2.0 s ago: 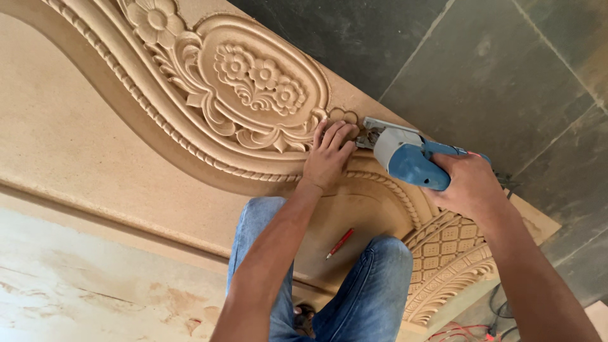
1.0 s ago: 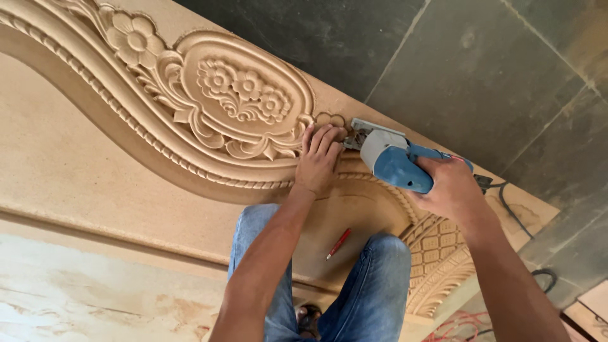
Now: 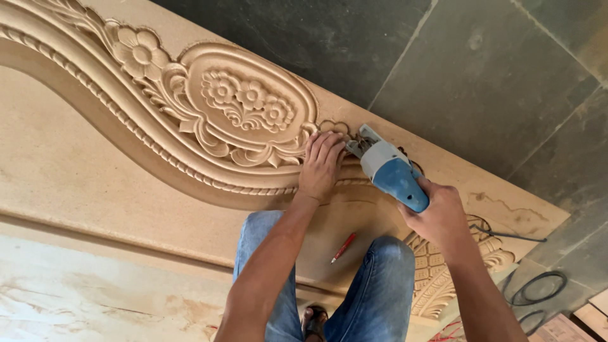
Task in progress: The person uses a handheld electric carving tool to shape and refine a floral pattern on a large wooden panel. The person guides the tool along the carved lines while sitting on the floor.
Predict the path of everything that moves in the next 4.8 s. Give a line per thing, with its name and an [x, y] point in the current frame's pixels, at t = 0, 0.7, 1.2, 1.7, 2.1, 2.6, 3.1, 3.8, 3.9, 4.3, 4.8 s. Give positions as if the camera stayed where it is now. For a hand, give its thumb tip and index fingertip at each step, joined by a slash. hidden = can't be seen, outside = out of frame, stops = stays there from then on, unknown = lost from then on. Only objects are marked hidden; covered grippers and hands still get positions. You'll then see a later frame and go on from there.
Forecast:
right hand: [400, 201]/[409, 192] [398, 202]/[406, 192] [395, 205]/[403, 193] [390, 203]/[396, 194] [395, 205]/[401, 199] [384, 201]/[391, 194] [383, 199]/[392, 199] [382, 199]/[393, 202] [382, 198]/[393, 202] [386, 198]/[396, 197] [394, 195]/[402, 191]

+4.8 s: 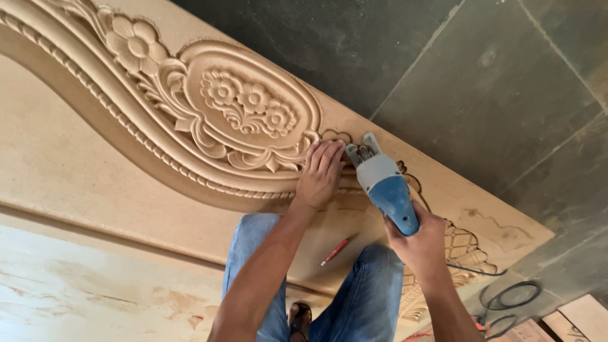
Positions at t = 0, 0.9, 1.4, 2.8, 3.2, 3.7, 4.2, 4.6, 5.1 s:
left hand: [341, 164]/[341, 143] [333, 187]/[326, 164] stops
right hand: [388, 215]/[395, 211] [391, 223]/[402, 222] [390, 216]/[400, 212] [397, 215]/[404, 209] [397, 217]/[406, 211] [395, 211]/[405, 207] [404, 209]/[415, 202] [404, 206]/[411, 189] [400, 210]/[405, 199]

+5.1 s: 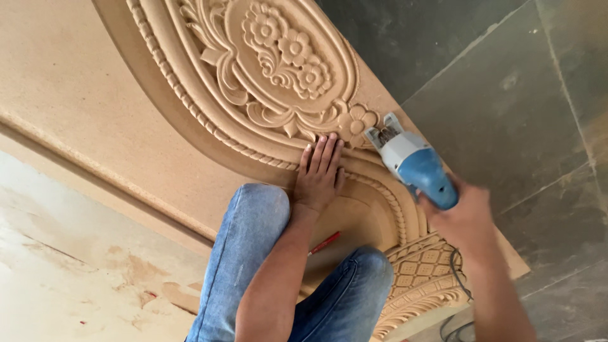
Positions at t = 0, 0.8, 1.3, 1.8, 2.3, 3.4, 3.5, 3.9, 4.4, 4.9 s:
left hand: [341, 166]/[338, 139] [340, 165]/[338, 137] [338, 163]/[332, 135] [336, 163]/[331, 135] [342, 169]/[339, 143] [346, 146]/[353, 127] [348, 143]/[355, 126] [352, 142]/[357, 124] [349, 145]/[357, 127] [349, 146]/[356, 128]
right hand: [421, 193]/[426, 183] [409, 191]/[421, 182] [405, 188]/[423, 184] [399, 195]/[410, 182] [402, 203]/[423, 197] [413, 195]/[421, 186] [414, 198]/[423, 191] [411, 198]/[420, 194] [398, 200]/[408, 202] [408, 200]/[415, 184]

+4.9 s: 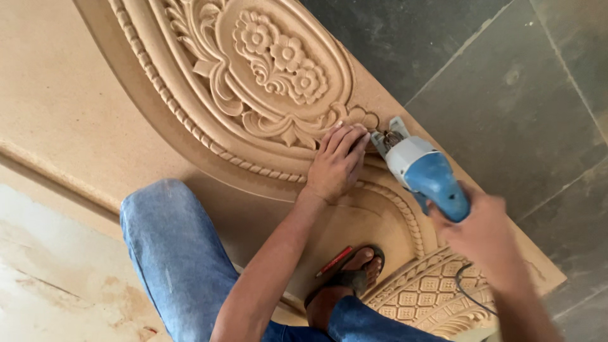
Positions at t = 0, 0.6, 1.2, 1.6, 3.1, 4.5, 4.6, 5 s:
left hand: [361, 154]/[368, 134] [361, 153]/[368, 133] [360, 153]/[365, 132] [359, 153]/[365, 130] [357, 153]/[365, 129] [358, 148]/[358, 141] stops
right hand: [431, 209]/[437, 192] [428, 205]/[440, 200] [417, 211]/[424, 217] [406, 214]/[412, 220] [454, 221]/[466, 191] [431, 192]/[446, 173] [428, 192]/[444, 174] [428, 188]/[440, 175]

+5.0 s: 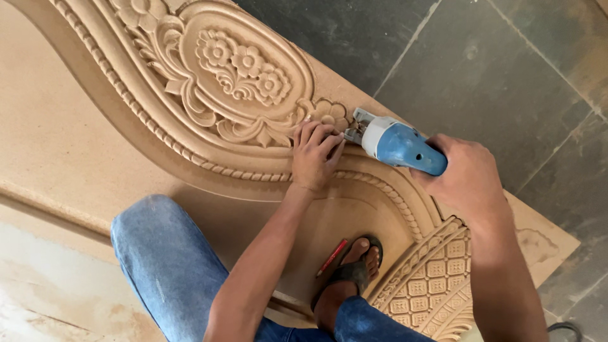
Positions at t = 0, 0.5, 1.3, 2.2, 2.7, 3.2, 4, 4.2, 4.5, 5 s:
left hand: [342, 142]/[340, 138] [276, 136]/[273, 135] [320, 167]/[324, 145] [346, 126]/[345, 113] [348, 131]/[349, 115] [344, 128]/[347, 111] [347, 125]/[343, 108] [346, 124]/[342, 107] [345, 127]/[344, 116] [347, 126]/[345, 119]
right hand: [413, 164]/[422, 150] [417, 166]/[429, 152] [415, 161]/[425, 144] [406, 175]/[418, 165] [432, 171]/[439, 154] [417, 177]/[424, 179] [423, 165]/[432, 153] [432, 163]/[439, 149] [438, 159]/[447, 146] [434, 141]/[434, 123]

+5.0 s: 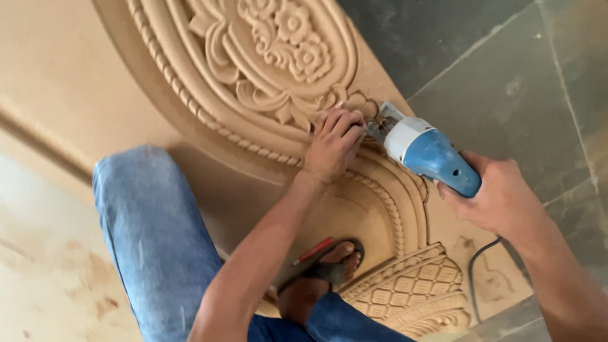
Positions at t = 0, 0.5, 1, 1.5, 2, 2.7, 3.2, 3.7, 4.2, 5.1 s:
left hand: [362, 136]/[363, 130] [367, 138]/[371, 129] [370, 136]/[372, 123] [384, 133]/[383, 88] [383, 129]/[380, 90] [392, 134]/[377, 92] [384, 128]/[377, 93] [390, 134]/[375, 94] [390, 136]/[374, 97] [389, 131]/[376, 99]
right hand: [443, 186]/[448, 168] [464, 178]/[466, 150] [480, 150]/[483, 127] [491, 147]/[489, 123] [506, 138]/[492, 109] [511, 122]/[493, 108] [521, 124]/[491, 102] [493, 126]/[472, 97] [491, 123]/[490, 105] [485, 132]/[467, 107]

